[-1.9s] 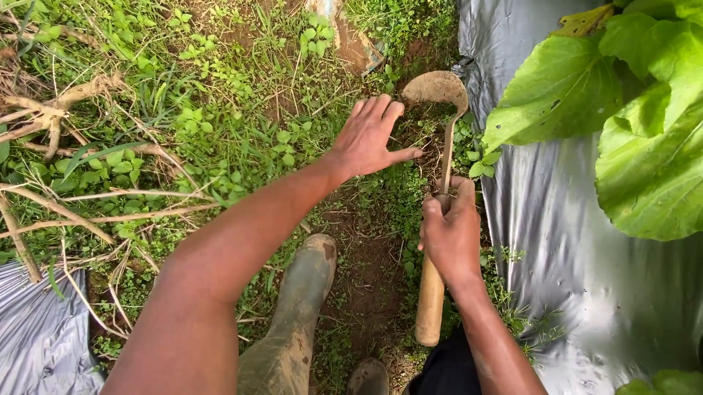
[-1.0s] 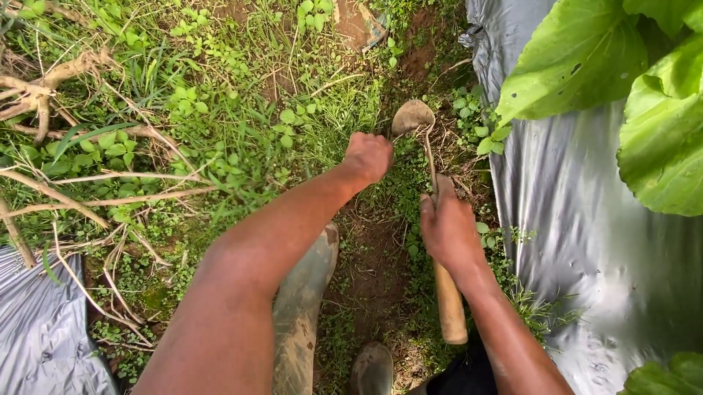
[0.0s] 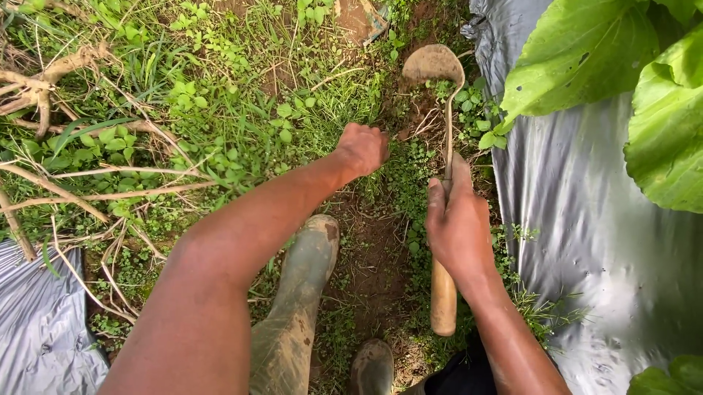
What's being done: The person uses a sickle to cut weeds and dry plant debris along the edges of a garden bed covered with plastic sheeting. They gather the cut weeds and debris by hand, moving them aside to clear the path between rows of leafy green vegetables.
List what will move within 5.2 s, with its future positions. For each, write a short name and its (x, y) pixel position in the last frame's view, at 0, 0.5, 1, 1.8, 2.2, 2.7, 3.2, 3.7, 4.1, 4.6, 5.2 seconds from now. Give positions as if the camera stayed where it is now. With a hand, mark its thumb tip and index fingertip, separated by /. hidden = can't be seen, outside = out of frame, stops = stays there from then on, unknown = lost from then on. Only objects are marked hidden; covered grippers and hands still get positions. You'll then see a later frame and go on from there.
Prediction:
sickle with wooden handle: (448, 173) (448, 185) (461, 227) (482, 204) (466, 194) (446, 199) (453, 229) (461, 231) (487, 205) (496, 198) (498, 198)
left hand: (380, 154)/(368, 160) (377, 159)/(364, 164) (378, 174)/(365, 181) (403, 185)/(389, 145) (391, 172)/(382, 178) (386, 175)/(369, 183) (380, 166)/(375, 180) (373, 171)/(364, 182) (352, 180)/(340, 169) (419, 190)/(402, 153) (371, 181)/(367, 167)
right hand: (437, 185)/(450, 159) (437, 196)/(444, 179) (460, 208)/(454, 225) (474, 214)/(474, 191) (452, 204)/(456, 178) (444, 194)/(426, 217) (452, 212)/(444, 236) (453, 219)/(450, 237) (477, 218)/(481, 190) (488, 208)/(491, 180) (491, 204)/(492, 180)

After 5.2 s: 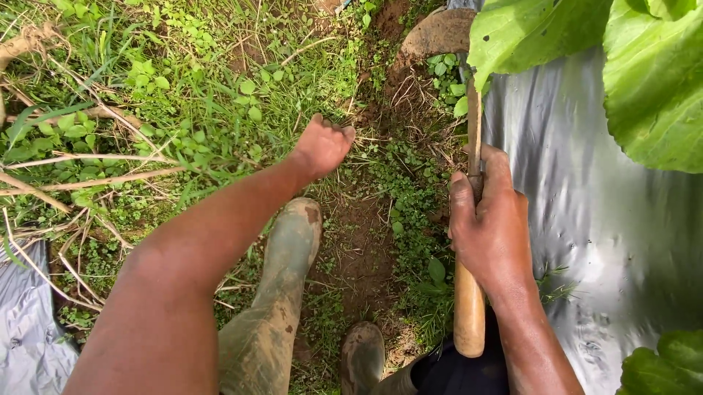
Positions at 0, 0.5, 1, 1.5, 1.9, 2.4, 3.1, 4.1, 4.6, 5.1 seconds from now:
sickle with wooden handle: (475, 171) (476, 170) (478, 169) (472, 172) (475, 170) (486, 161) (436, 130) (415, 148) (420, 163) (424, 175)
left hand: (354, 161)/(350, 147) (419, 148)/(392, 134) (383, 145)/(376, 148) (371, 156)/(370, 131) (361, 171)/(373, 164) (348, 167)/(354, 170) (385, 82)/(366, 71) (371, 107)/(370, 113) (361, 118)/(366, 118) (370, 126)/(369, 132)
right hand: (467, 179)/(469, 152) (463, 175)/(466, 148) (464, 174)/(465, 148) (458, 175)/(460, 149) (460, 175)/(461, 145) (471, 168)/(478, 139) (427, 139)/(439, 104) (404, 151)/(415, 130) (412, 165)/(422, 145) (421, 166)/(429, 166)

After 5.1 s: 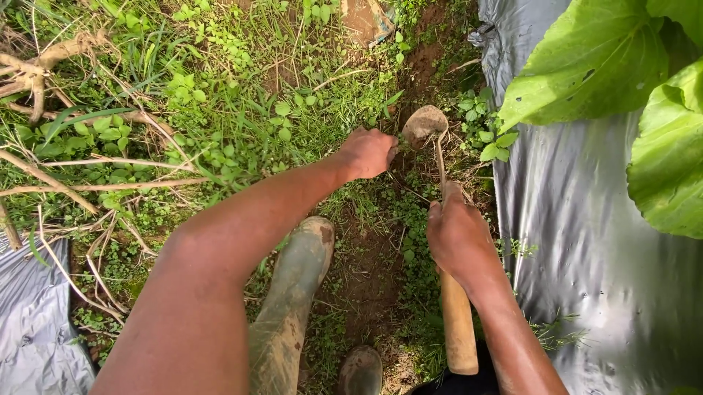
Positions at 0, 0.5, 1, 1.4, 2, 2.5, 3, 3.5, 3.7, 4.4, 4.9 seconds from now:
sickle with wooden handle: (446, 211) (450, 231) (488, 201) (489, 199) (502, 198) (505, 193) (516, 192) (542, 204) (556, 202) (567, 197) (565, 194)
left hand: (391, 155)/(388, 159) (405, 182)/(398, 147) (412, 210)/(417, 167) (371, 182)/(377, 176) (369, 192)/(387, 184) (387, 186)/(387, 188) (361, 182)/(359, 166) (481, 150)/(451, 95) (506, 119)/(469, 89) (426, 102)/(425, 104) (498, 169)/(469, 123)
right hand: (445, 203)/(450, 202) (441, 231)/(454, 208) (478, 203)/(494, 180) (477, 204)/(493, 177) (491, 199)/(499, 169) (496, 195)/(504, 163) (496, 193)/(517, 159) (523, 220)/(531, 193) (535, 223)/(546, 197) (540, 217)/(554, 190) (537, 214)/(554, 188)

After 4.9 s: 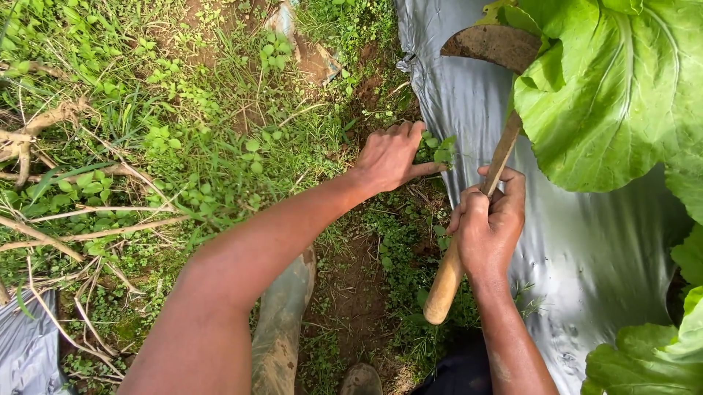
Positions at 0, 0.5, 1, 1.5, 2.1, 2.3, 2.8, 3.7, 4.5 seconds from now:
small broad-leaved weed sprig: (442, 148) (414, 135) (359, 109) (390, 118) (392, 141) (400, 151) (382, 160) hidden hidden
left hand: (445, 168)/(416, 134) (400, 146)/(399, 150) (360, 119)/(358, 139) (394, 128)/(389, 125) (409, 145)/(394, 148) (406, 156)/(403, 155) (380, 168)/(379, 152) (314, 234)/(307, 230) (403, 230)/(396, 221)
right hand: (475, 197)/(483, 172) (475, 194)/(483, 171) (473, 193)/(479, 170) (469, 191)/(473, 168) (470, 190)/(474, 167) (481, 184)/(485, 164) (493, 186)/(475, 178) (491, 179)/(484, 168) (486, 183)/(481, 176)

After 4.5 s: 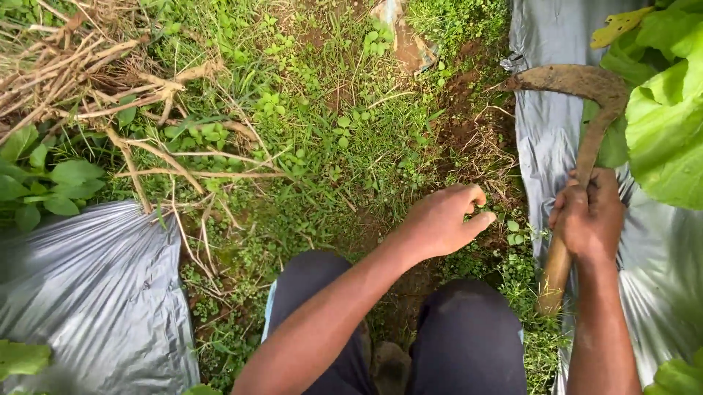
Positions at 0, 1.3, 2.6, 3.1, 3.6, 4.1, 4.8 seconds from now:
sickle with wooden handle: (582, 178) (442, 177) (497, 171) (511, 180) (476, 193) (464, 190) (427, 145)
left hand: (492, 215)/(481, 208) (416, 161)/(416, 147) (416, 216)/(432, 191) (382, 158)/(392, 150) (398, 197)/(408, 165) (400, 188)/(399, 149) (375, 165)/(359, 134)
right hand: (576, 189)/(572, 181) (432, 187)/(427, 187) (477, 179)/(479, 171) (490, 193)/(492, 184) (460, 202)/(463, 190) (454, 199)/(452, 189) (422, 151)/(415, 151)

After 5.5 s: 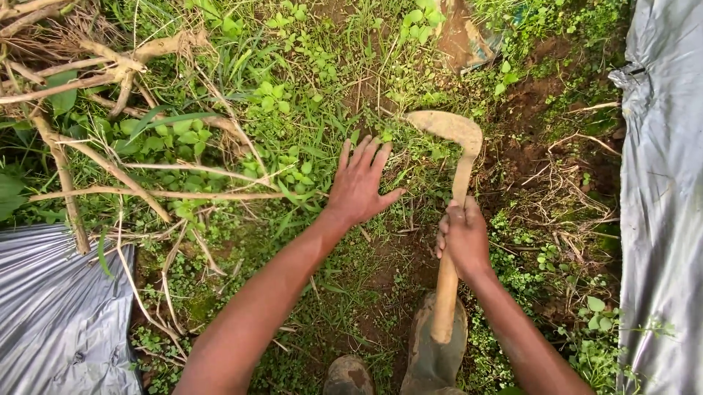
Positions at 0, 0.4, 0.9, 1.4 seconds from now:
sickle with wooden handle: (458, 203) (443, 219) (444, 221) (464, 210)
left hand: (402, 192)/(390, 146) (406, 194)/(405, 140) (409, 196)/(413, 148) (404, 201)/(402, 167)
right hand: (456, 206)/(445, 207) (440, 223)/(432, 217) (440, 223)/(431, 219) (454, 218)/(445, 215)

